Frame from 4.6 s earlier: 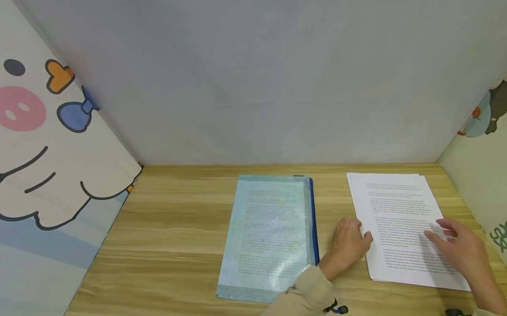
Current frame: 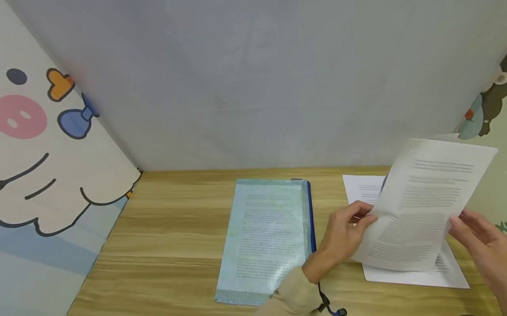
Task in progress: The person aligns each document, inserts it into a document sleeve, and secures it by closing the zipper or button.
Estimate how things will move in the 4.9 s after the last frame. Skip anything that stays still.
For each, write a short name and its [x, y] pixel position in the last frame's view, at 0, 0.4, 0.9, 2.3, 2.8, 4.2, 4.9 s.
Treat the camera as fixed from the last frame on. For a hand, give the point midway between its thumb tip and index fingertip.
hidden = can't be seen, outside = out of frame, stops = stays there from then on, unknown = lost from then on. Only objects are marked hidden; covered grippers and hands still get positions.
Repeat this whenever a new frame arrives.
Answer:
white printed document: [422, 205] [426, 207] [426, 204] [411, 201] [402, 207] [384, 228] [381, 232]
left hand: [365, 211] [367, 214] [358, 210] [342, 207] [338, 205] [313, 217] [302, 227]
right hand: [435, 209] [434, 206] [444, 210] [434, 215] [432, 213] [410, 229] [408, 231]

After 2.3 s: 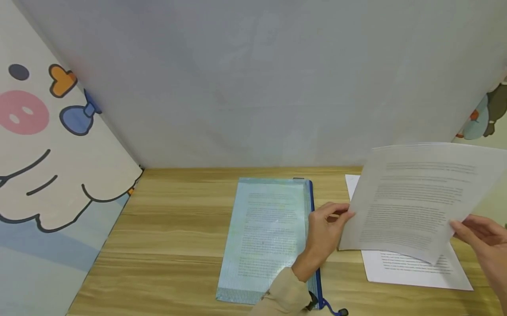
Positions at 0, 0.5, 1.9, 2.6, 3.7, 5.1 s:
white printed document: [415, 202] [406, 207] [387, 228] [384, 232] [373, 235] [354, 226]
left hand: [345, 207] [341, 205] [315, 217] [304, 226] [300, 221] [296, 216]
right hand: [438, 216] [436, 214] [414, 230] [411, 232] [399, 231] [380, 220]

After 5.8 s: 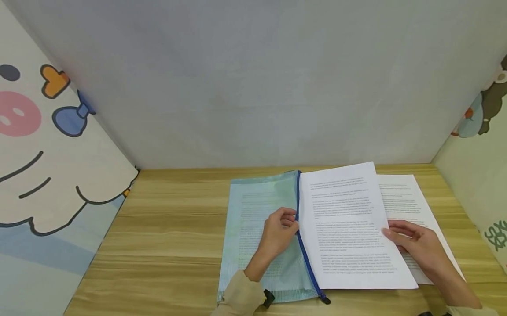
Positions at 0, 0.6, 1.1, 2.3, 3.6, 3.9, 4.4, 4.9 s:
white printed document: [347, 226] [340, 226] [339, 226] [348, 223] [342, 221] [330, 224] [318, 224] [310, 226]
right hand: [373, 222] [368, 222] [367, 221] [378, 218] [369, 216] [360, 217] [348, 218] [338, 219]

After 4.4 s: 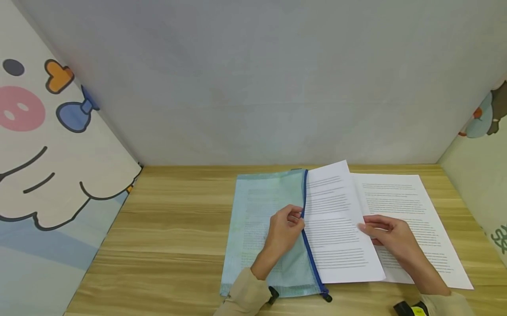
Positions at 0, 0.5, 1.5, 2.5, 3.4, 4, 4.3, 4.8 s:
white printed document: [322, 224] [313, 225] [288, 226] [273, 228] [268, 229] stops
right hand: [352, 217] [342, 219] [317, 220] [303, 221] [298, 222] [309, 218] [312, 217] [319, 216]

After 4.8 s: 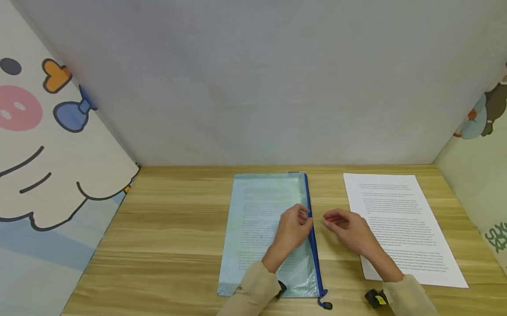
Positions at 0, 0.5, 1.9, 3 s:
left hand: [303, 213] [312, 212] [326, 215] [340, 219]
right hand: [317, 216] [335, 212] [372, 214] [401, 216]

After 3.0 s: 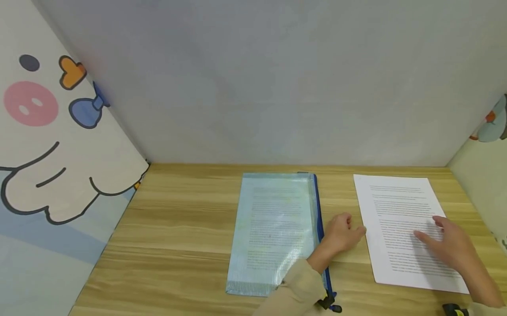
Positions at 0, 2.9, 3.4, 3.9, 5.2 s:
white printed document: [410, 231] [407, 226] [403, 223] [394, 225] [387, 228]
left hand: [349, 222] [347, 220] [342, 220] [335, 221] [310, 223]
right hand: [413, 220] [436, 224] [429, 225] [421, 228] [415, 230]

